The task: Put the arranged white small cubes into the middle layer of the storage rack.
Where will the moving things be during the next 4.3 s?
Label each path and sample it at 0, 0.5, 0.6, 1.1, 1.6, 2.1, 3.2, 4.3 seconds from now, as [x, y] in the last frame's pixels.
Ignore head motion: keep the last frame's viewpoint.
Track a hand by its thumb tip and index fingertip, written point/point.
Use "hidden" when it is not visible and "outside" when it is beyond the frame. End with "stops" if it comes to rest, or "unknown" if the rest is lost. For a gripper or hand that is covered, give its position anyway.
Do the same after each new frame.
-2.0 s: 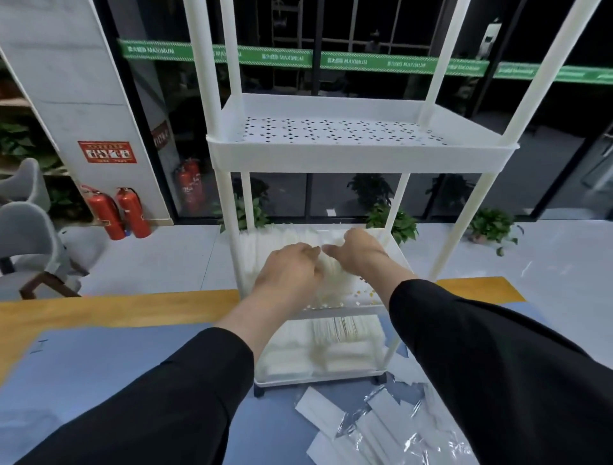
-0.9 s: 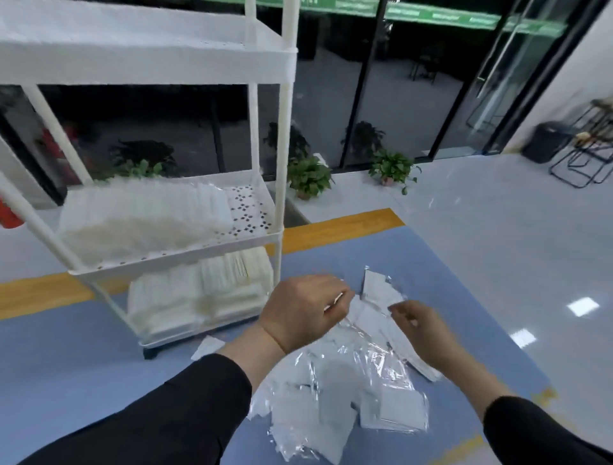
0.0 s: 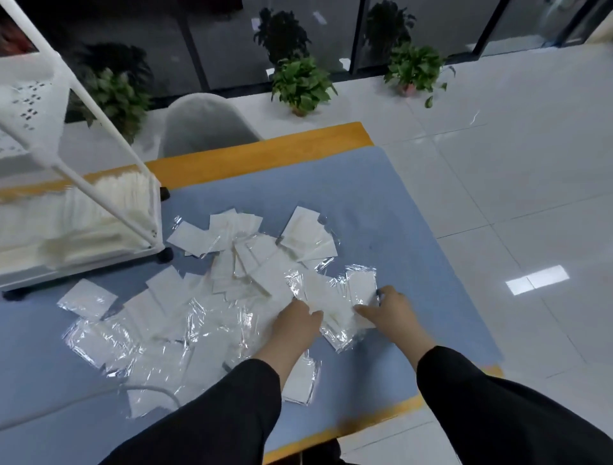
stack of white plastic-wrapped packets: [337, 302] [338, 306] [340, 306] [315, 294] [306, 289] [341, 269] [361, 272] [326, 253]
left hand: [320, 315]/[312, 323] [317, 291]/[304, 298] [312, 286]/[306, 294] [266, 265]/[266, 288] [263, 278]/[255, 297] [275, 276]/[279, 273] [348, 236]/[355, 242] [331, 247]/[335, 247]
right hand: [355, 310]/[376, 300] [350, 310]/[366, 295] [346, 302]/[363, 294] [324, 313]/[354, 291] [329, 308]/[344, 284] [357, 278]/[356, 266] [382, 280]/[372, 269] [346, 259]/[352, 256]

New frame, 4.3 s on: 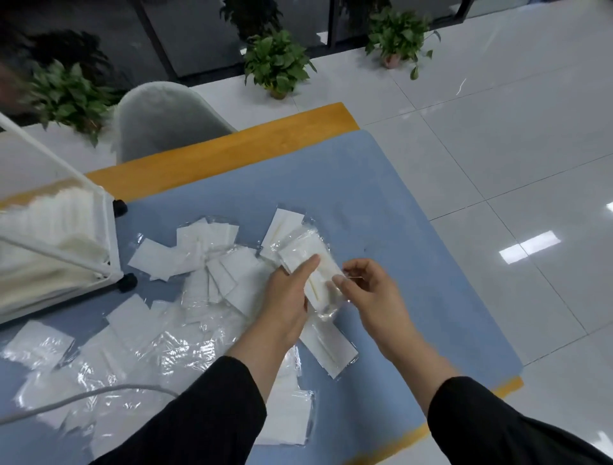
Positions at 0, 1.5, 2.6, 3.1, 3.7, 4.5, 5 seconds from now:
stack of white plastic-wrapped packets: [312, 268] [280, 237] [342, 239] [379, 260] [270, 259] [225, 259] [56, 274]
left hand: [318, 261]/[323, 259] [268, 218]/[267, 222] [296, 193]/[310, 193] [354, 238]/[360, 245] [272, 247]/[274, 245] [212, 244]/[220, 241] [81, 253]/[62, 235]
right hand: [337, 276]/[343, 271] [311, 255]/[314, 262] [356, 256]/[351, 241] [379, 274]/[381, 252] [312, 251]/[310, 251] [249, 233]/[267, 251] [100, 290]/[38, 271]

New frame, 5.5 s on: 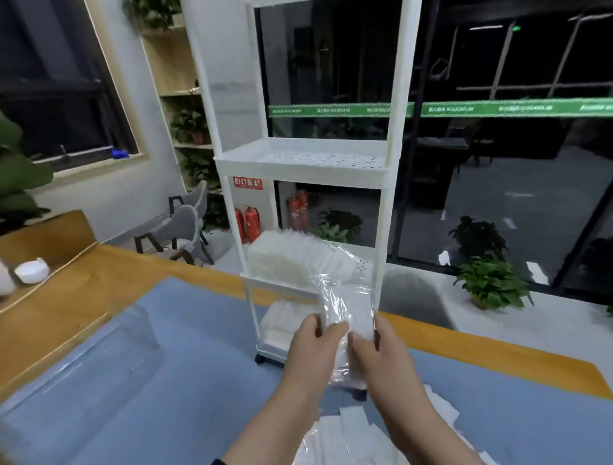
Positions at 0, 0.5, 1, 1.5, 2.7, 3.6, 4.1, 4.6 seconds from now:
stack of white plastic-wrapped packets: [346, 321] [314, 243] [339, 241] [343, 263] [326, 260] [320, 257] hidden hidden
left hand: [352, 323]/[348, 320] [306, 260]/[310, 257] [231, 239]/[242, 252] [259, 235]/[264, 233] [254, 227]/[255, 223] [224, 239]/[242, 246] [317, 249]/[329, 248] [330, 253]/[334, 262]
right hand: [354, 337]/[345, 317] [305, 242]/[305, 258] [342, 243]/[351, 239] [344, 256]/[363, 245] [332, 240]/[348, 245] [312, 256]/[343, 246] [320, 270]/[332, 255] [326, 276]/[337, 263]

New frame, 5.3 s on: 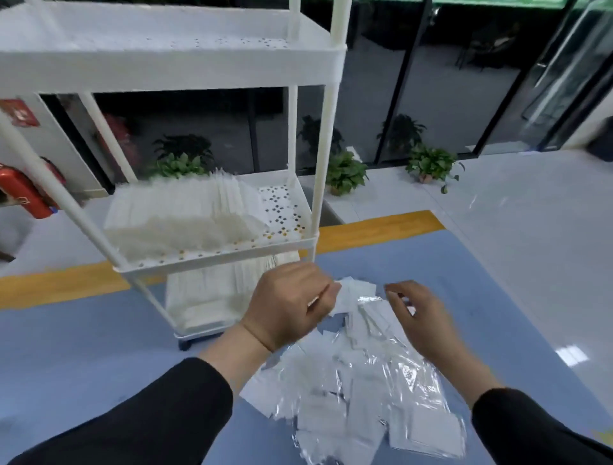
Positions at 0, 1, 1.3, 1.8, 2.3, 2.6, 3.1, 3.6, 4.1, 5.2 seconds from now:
stack of white plastic-wrapped packets: hidden [387, 319] [391, 312] [386, 312] [380, 326] [359, 345] [375, 366] [359, 369] [407, 371] [333, 360]
left hand: [330, 272]/[319, 293] [381, 314]/[363, 320] [391, 311]/[381, 316] [385, 308]/[382, 306] [388, 322]/[391, 320] [361, 339]/[362, 333] [375, 359]/[379, 352] [356, 366]/[367, 356] [371, 341]/[375, 354] [338, 354]/[336, 347]
right hand: [390, 295]/[384, 293] [398, 356]/[405, 327] [415, 340]/[407, 335] [438, 324]/[422, 309] [405, 334]/[389, 330] [410, 351]/[411, 350] [430, 442]/[426, 390] [453, 430]/[448, 424] [430, 377]/[432, 373] [379, 362]/[396, 358]

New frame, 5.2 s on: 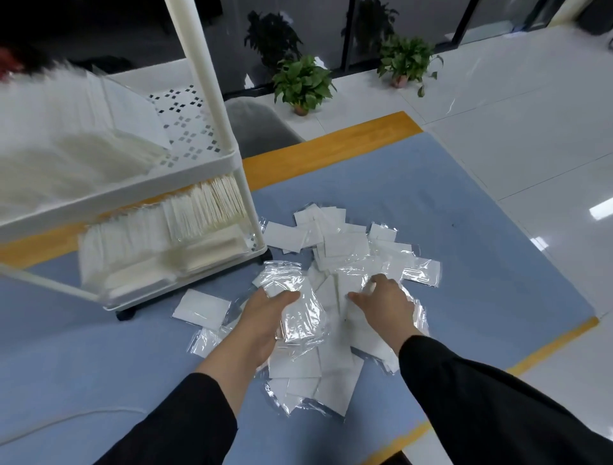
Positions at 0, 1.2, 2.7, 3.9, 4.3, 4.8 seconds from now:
stack of white plastic-wrapped packets: [295, 304] [285, 301] [129, 390] [157, 385] [158, 386] [143, 382]
left hand: [300, 296]/[298, 288] [281, 292]/[278, 282] [42, 390]/[90, 371] [113, 391]/[110, 387] [109, 393]/[112, 392] [57, 404]/[106, 385]
right hand: [351, 293]/[371, 285] [338, 259]/[338, 239] [155, 389]/[123, 383] [152, 399]/[142, 369] [163, 403]/[145, 363] [160, 384]/[143, 377]

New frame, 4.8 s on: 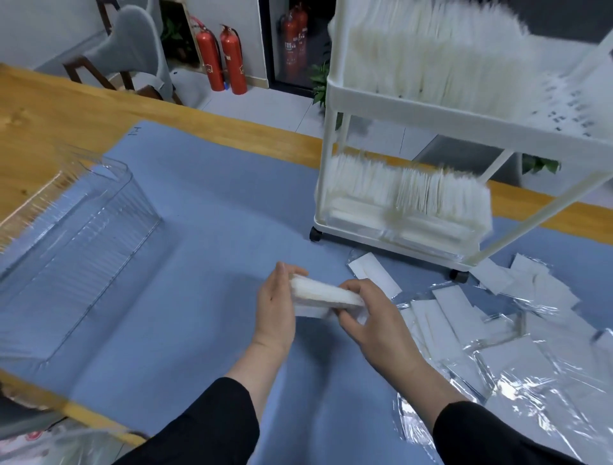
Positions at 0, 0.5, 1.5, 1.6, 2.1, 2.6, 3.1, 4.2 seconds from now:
stack of white plastic-wrapped packets: [324, 297] [555, 197] [604, 11] [555, 46] [566, 77] [566, 77] [566, 77] hidden
left hand: [279, 262]/[305, 277] [512, 207]/[503, 186] [510, 7]/outside [501, 25]/[518, 19] [556, 50]/[525, 42] [611, 51]/[558, 96] [395, 286]/[387, 296] [371, 266]/[361, 259]
right hand: [339, 310]/[338, 294] [598, 229]/outside outside [580, 36]/[593, 39] [608, 52]/[595, 55] outside [518, 377]/[514, 349] [434, 324]/[444, 310]

